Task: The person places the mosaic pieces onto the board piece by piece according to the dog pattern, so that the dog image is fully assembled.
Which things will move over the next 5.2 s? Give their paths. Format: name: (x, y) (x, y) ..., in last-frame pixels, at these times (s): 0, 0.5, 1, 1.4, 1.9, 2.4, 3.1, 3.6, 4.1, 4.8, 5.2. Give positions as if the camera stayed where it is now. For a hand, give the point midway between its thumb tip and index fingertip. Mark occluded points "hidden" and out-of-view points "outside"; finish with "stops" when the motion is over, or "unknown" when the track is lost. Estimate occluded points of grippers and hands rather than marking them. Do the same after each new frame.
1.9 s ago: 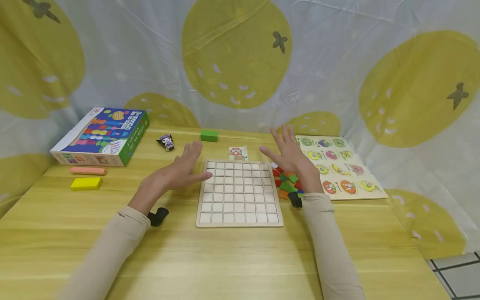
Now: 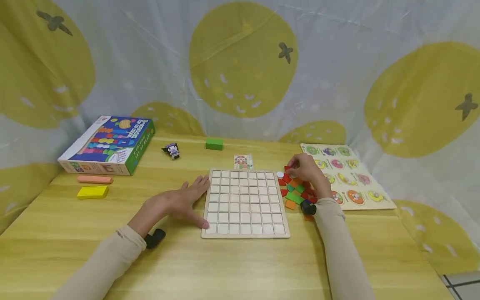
red quarter-circle tile: (287, 168) (278, 167) (245, 170) (229, 172) (226, 173) stops
right hand: (283, 171) (271, 165) (241, 167) (224, 168) (221, 170) (222, 171) (265, 155) (289, 168) (306, 176) (306, 181) (306, 177)

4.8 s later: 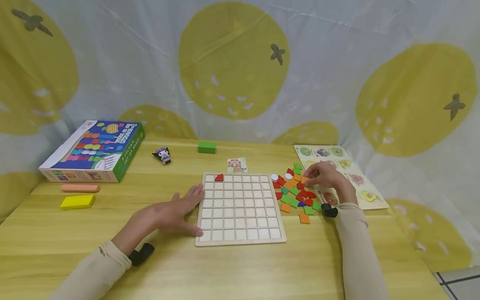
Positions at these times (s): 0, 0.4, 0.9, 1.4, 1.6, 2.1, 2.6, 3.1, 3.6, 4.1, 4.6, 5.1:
orange square tile: (305, 179) (306, 175) (278, 167) (232, 175) (228, 174) stops
red quarter-circle tile: hidden hidden hidden hidden hidden hidden hidden hidden hidden hidden (290, 171) (279, 171)
right hand: (300, 183) (300, 178) (274, 167) (229, 173) (224, 173) (225, 176) (223, 174) (220, 176) (226, 167) (275, 167) (286, 170) (284, 174)

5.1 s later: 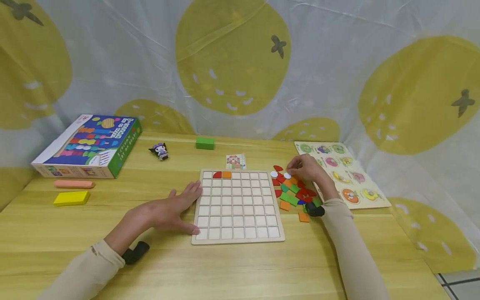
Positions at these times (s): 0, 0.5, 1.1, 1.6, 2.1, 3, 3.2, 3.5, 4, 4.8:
red quarter-circle tile: (278, 168) (274, 167) (278, 171) (280, 172) (269, 169) (239, 174) stops
right hand: (284, 171) (270, 168) (273, 174) (276, 175) (264, 167) (232, 171) (232, 172) (232, 173) (256, 166) (276, 180)

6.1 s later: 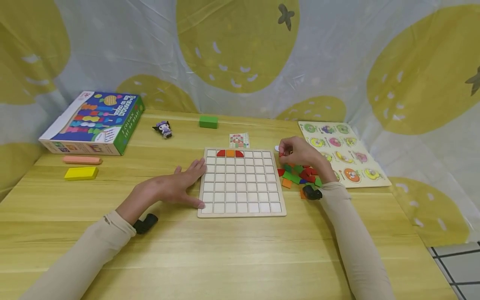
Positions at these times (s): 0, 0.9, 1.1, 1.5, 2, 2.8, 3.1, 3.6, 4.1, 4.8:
red quarter-circle tile: (285, 153) (261, 156) (251, 157) (224, 162) (212, 161) stops
right hand: (276, 158) (255, 156) (246, 156) (219, 159) (208, 157) (215, 150) (244, 146) (276, 149) (287, 154) (288, 158)

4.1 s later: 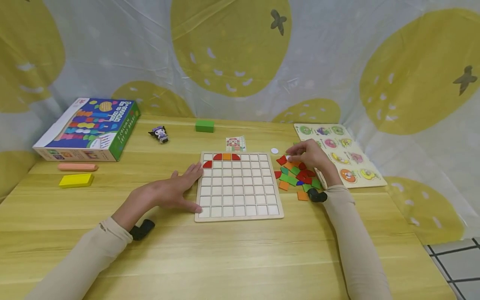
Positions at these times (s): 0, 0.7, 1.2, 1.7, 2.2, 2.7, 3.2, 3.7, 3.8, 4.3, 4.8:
round white eye tile: (289, 158) (289, 158) (288, 159) (288, 154) (270, 160) (242, 163) (219, 162) stops
right hand: (283, 156) (285, 160) (284, 162) (282, 157) (266, 159) (238, 161) (216, 160) (214, 164) (214, 164) (227, 155) (266, 149)

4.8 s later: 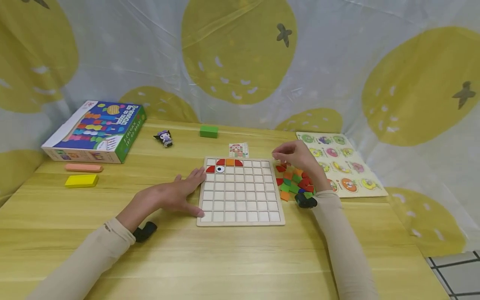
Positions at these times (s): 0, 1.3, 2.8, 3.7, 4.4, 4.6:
red triangle tile: (287, 167) (287, 169) (269, 170) (231, 170) stops
right hand: (269, 156) (282, 169) (264, 167) (225, 168) stops

